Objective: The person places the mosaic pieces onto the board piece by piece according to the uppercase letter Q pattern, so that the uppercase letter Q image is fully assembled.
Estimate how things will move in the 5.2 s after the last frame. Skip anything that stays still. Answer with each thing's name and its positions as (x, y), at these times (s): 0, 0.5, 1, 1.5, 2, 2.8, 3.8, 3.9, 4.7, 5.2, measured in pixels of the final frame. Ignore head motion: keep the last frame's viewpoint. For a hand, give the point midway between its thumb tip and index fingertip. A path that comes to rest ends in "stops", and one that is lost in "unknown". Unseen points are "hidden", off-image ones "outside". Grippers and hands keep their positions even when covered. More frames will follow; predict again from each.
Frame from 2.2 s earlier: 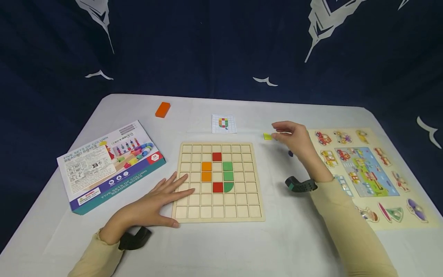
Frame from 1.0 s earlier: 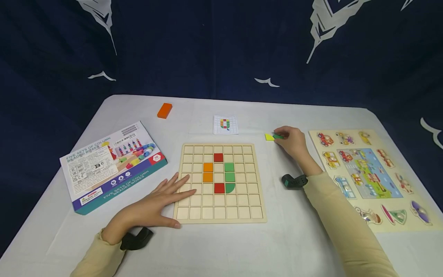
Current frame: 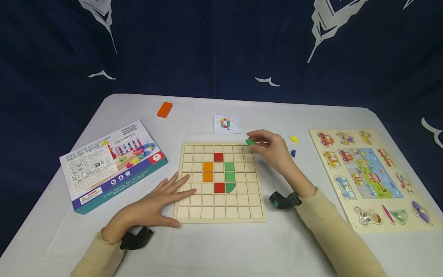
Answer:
green quarter-circle mosaic piece: (251, 142) (224, 166) (219, 174) (215, 178) (212, 179) (209, 187) stops
right hand: (254, 141) (227, 166) (220, 175) (217, 181) (214, 178) (213, 184) (218, 180) (225, 171) (274, 132) (272, 135)

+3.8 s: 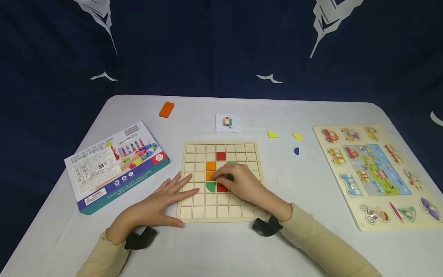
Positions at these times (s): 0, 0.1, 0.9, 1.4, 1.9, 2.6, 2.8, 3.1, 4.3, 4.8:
yellow quarter-circle mosaic piece: (272, 135) (272, 135) (272, 135) (271, 133) (273, 134) (266, 134) (257, 136) (241, 143) (231, 156) (231, 157)
right hand: (220, 179) (227, 170) (277, 130) (275, 132) (276, 132) (271, 126) (262, 128) (245, 136) (233, 151) (252, 135)

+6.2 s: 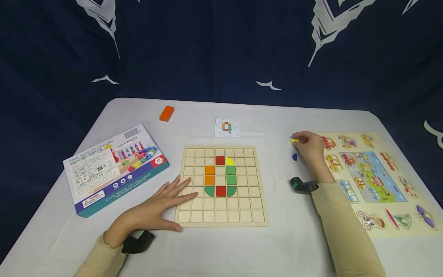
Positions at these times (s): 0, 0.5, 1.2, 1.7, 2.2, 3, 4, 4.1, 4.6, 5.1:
yellow quarter-circle mosaic piece: (295, 141) (291, 143) (248, 144) (219, 149) (211, 156) (211, 162) stops
right hand: (300, 139) (298, 138) (253, 141) (224, 146) (216, 153) (217, 158) (301, 151) (301, 152) (295, 154) (296, 151)

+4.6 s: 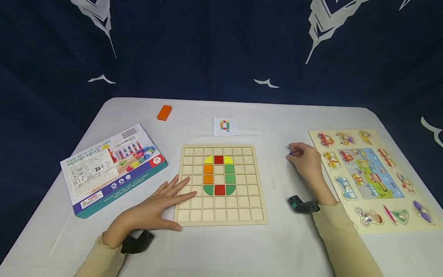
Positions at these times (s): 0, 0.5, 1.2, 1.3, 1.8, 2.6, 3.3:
blue semicircle mosaic piece: (292, 153) (290, 154) (264, 162) (256, 169) (235, 196) (230, 202) hidden
right hand: (294, 152) (294, 149) (270, 157) (263, 164) (239, 193) (233, 199) unknown

